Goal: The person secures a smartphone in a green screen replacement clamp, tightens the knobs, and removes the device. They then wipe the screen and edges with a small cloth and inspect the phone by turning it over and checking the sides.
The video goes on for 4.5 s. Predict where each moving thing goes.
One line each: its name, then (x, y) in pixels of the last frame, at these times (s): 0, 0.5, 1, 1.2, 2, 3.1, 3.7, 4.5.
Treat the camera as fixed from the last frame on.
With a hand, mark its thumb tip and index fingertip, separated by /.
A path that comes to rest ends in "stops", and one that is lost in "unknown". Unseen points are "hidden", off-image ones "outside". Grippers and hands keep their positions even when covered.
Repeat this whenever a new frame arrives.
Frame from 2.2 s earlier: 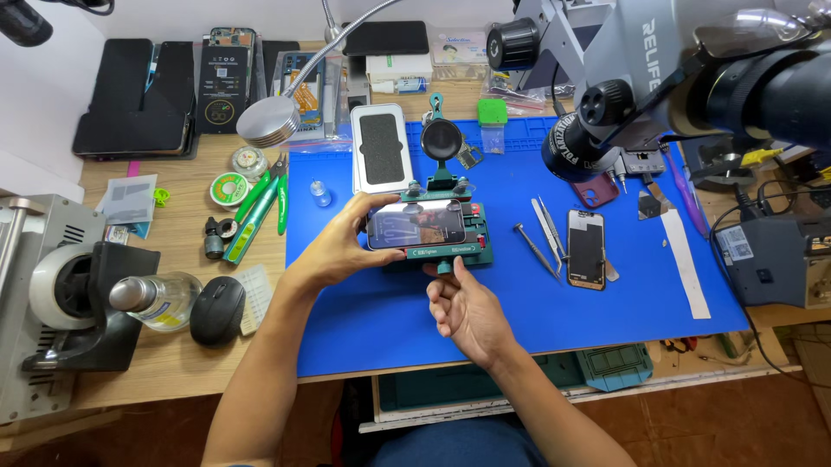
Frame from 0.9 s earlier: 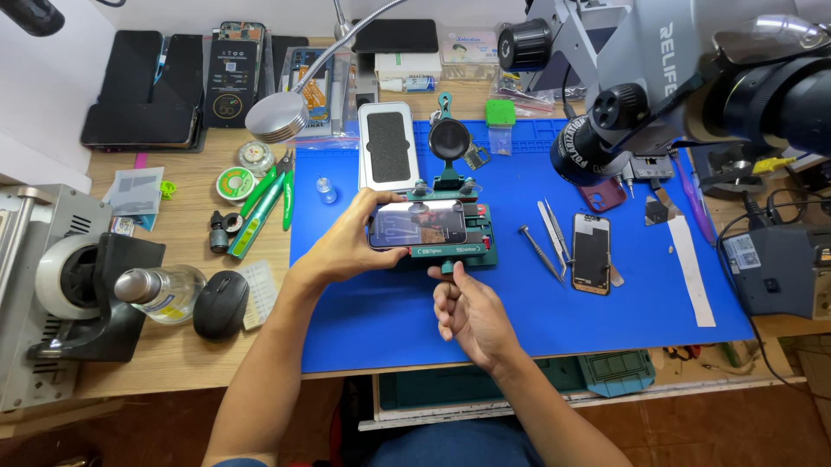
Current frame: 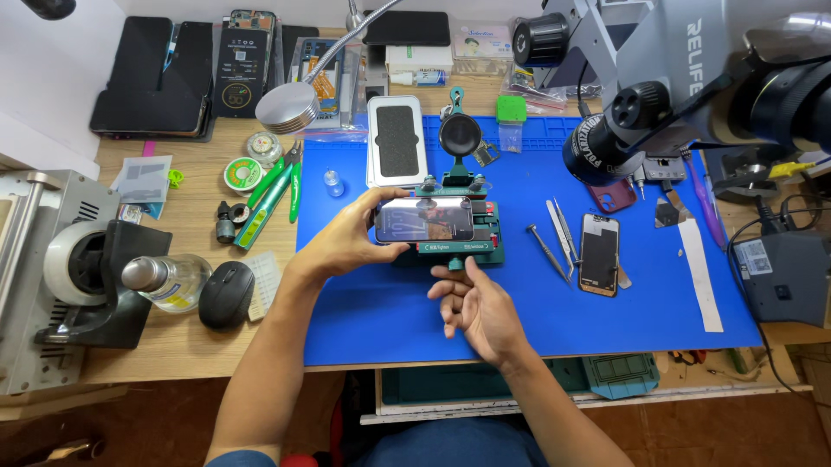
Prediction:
right hand: (469, 256)/(432, 271) (463, 259)/(438, 268) (459, 257)/(441, 272) (462, 257)/(437, 270) (461, 257)/(439, 271) (451, 118)/(470, 71) (469, 238)/(451, 235) (485, 202)/(468, 187)

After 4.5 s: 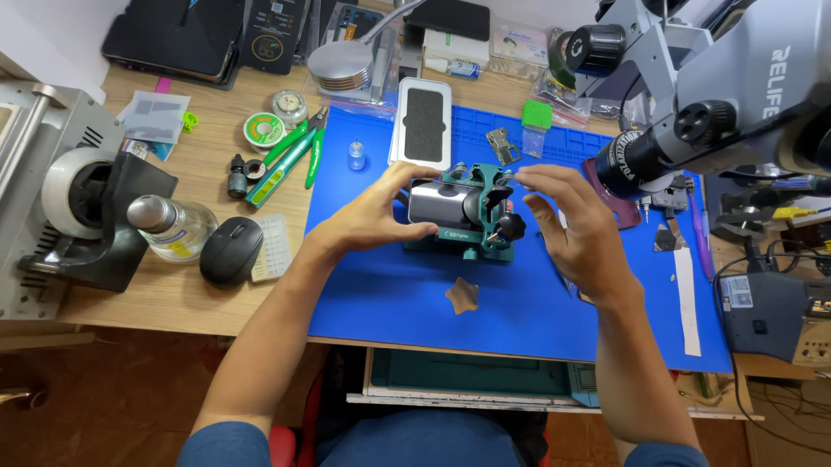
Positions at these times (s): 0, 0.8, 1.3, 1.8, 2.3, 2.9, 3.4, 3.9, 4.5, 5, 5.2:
left hand: (436, 232)/(439, 170) (451, 220)/(455, 198) (453, 222)/(460, 196) (453, 222)/(458, 196) (453, 223)/(457, 194) (451, 223)/(457, 195) (453, 223)/(459, 194) stops
right hand: (529, 192)/(517, 174) (498, 183)/(495, 186) (498, 190)/(494, 183) (495, 192)/(492, 188) (489, 203)/(485, 195) (486, 205)/(489, 199) (493, 197)/(487, 193) (497, 183)/(492, 188) (494, 164)/(499, 197) (497, 161)/(475, 161) (498, 165)/(478, 163)

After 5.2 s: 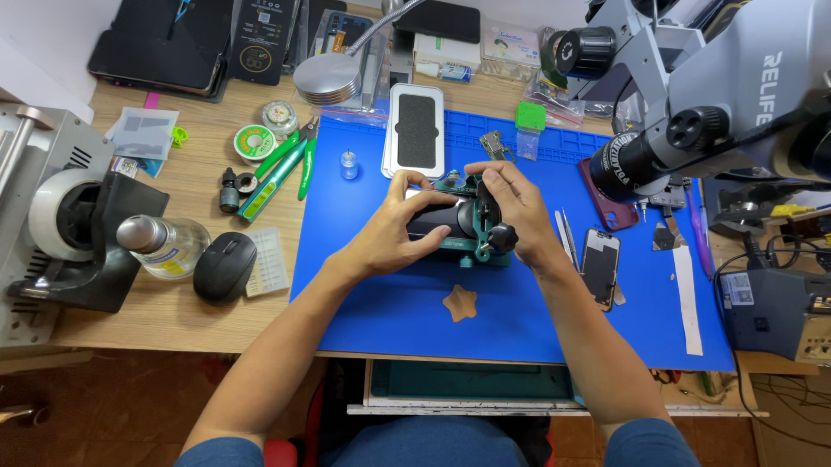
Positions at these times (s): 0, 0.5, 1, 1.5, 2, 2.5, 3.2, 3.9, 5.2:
black smartphone: (441, 221) (442, 220) (432, 218) (422, 221) (402, 209) (409, 206) (414, 220) (482, 203) (482, 203)
green screen clamp with suction arm: (470, 224) (469, 224) (462, 223) (453, 219) (432, 217) (446, 218) (442, 226) (493, 228) (535, 220)
left hand: (449, 231)/(456, 198) (448, 231)/(455, 198) (444, 231)/(450, 199) (438, 226)/(435, 203) (450, 240)/(435, 255) (452, 259)/(445, 246) (460, 263)/(455, 251) (488, 255)/(486, 253) (537, 237)/(524, 211)
right hand: (492, 173)/(471, 170) (489, 170)/(471, 163) (485, 171)/(466, 169) (477, 171)/(460, 164) (482, 265)/(455, 229) (501, 263)/(477, 220) (492, 272)/(457, 212) (490, 238)/(524, 219) (577, 256)/(571, 235)

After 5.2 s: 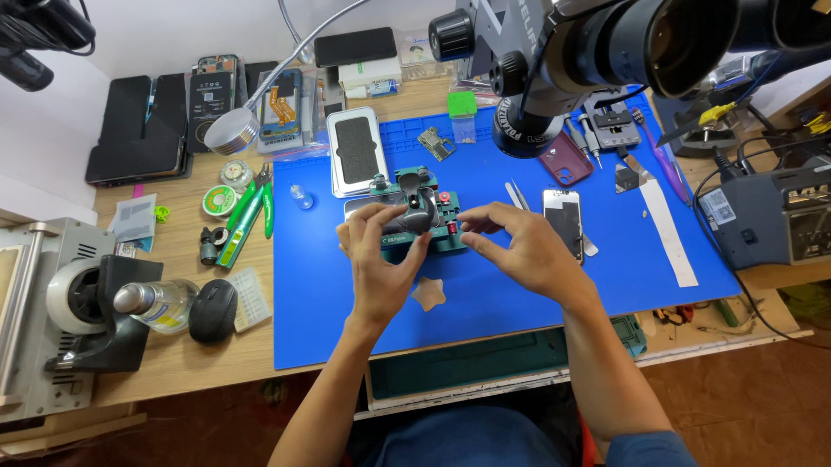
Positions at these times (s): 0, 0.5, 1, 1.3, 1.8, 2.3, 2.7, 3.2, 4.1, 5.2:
left hand: (430, 233)/(409, 212) (424, 231)/(410, 238) (416, 234)/(421, 229) (430, 238)/(399, 232) (426, 239)/(414, 238) (434, 246)/(402, 229) (423, 243)/(413, 212) (410, 237)/(403, 237) (420, 239)/(408, 235) (405, 225)/(414, 220)
right hand: (461, 241)/(458, 223) (464, 232)/(458, 226) (442, 236)/(435, 228) (445, 228)/(439, 220) (455, 211)/(449, 204) (433, 236)/(430, 212) (412, 246)/(414, 203) (395, 246)/(398, 203) (402, 239)/(402, 218) (408, 218)/(397, 210)

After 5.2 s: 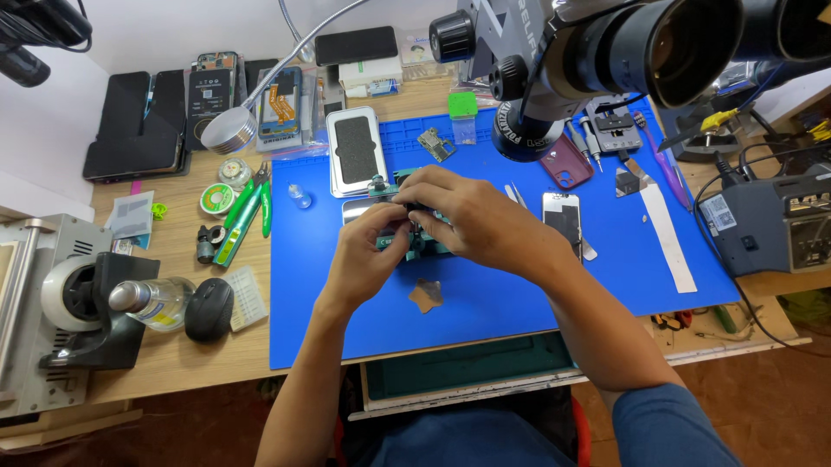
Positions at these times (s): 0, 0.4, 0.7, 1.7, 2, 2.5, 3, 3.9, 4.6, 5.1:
left hand: (408, 221)/(417, 216) (418, 225)/(405, 217) (412, 225)/(415, 229) (438, 244)/(411, 217) (426, 256)/(399, 231) (427, 252)/(400, 233) (416, 250)/(407, 244) (414, 246)/(412, 247) (414, 251)/(413, 237) (419, 267)/(413, 239)
right hand: (411, 214)/(399, 206) (407, 230)/(409, 205) (404, 238)/(397, 211) (396, 213)/(439, 196) (396, 217)/(413, 184) (431, 237)/(420, 221) (407, 228)/(428, 230) (409, 235)/(433, 233) (410, 232)/(431, 233) (418, 231)/(433, 236)

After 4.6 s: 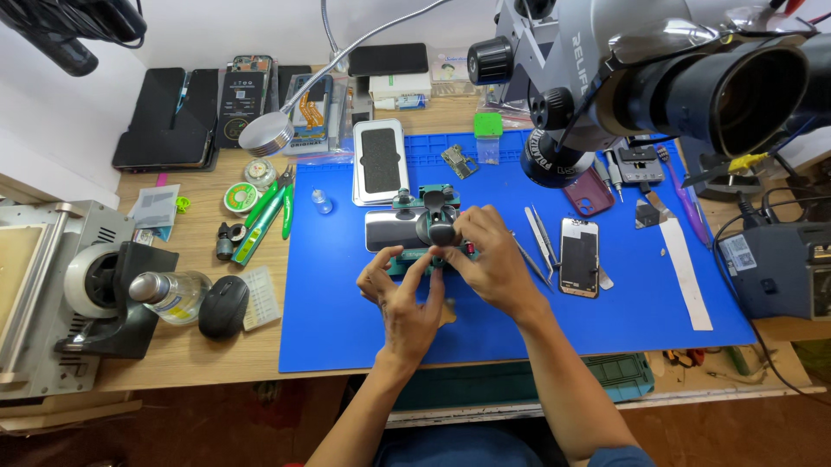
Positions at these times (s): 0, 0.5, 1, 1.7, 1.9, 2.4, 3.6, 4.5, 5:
left hand: (434, 266)/(435, 253) (436, 283)/(434, 255) (439, 277)/(429, 248) (437, 266)/(432, 253) (434, 263)/(429, 254) (431, 264)/(430, 248) (437, 274)/(424, 247) (429, 249)/(418, 218) (424, 242)/(420, 211)
right hand: (433, 247)/(454, 251) (441, 247)/(455, 254) (441, 248)/(445, 253) (438, 252)/(443, 251) (436, 249)/(454, 249) (436, 248)/(452, 248) (434, 248)/(446, 249) (475, 215)/(462, 202) (424, 280)/(432, 290)

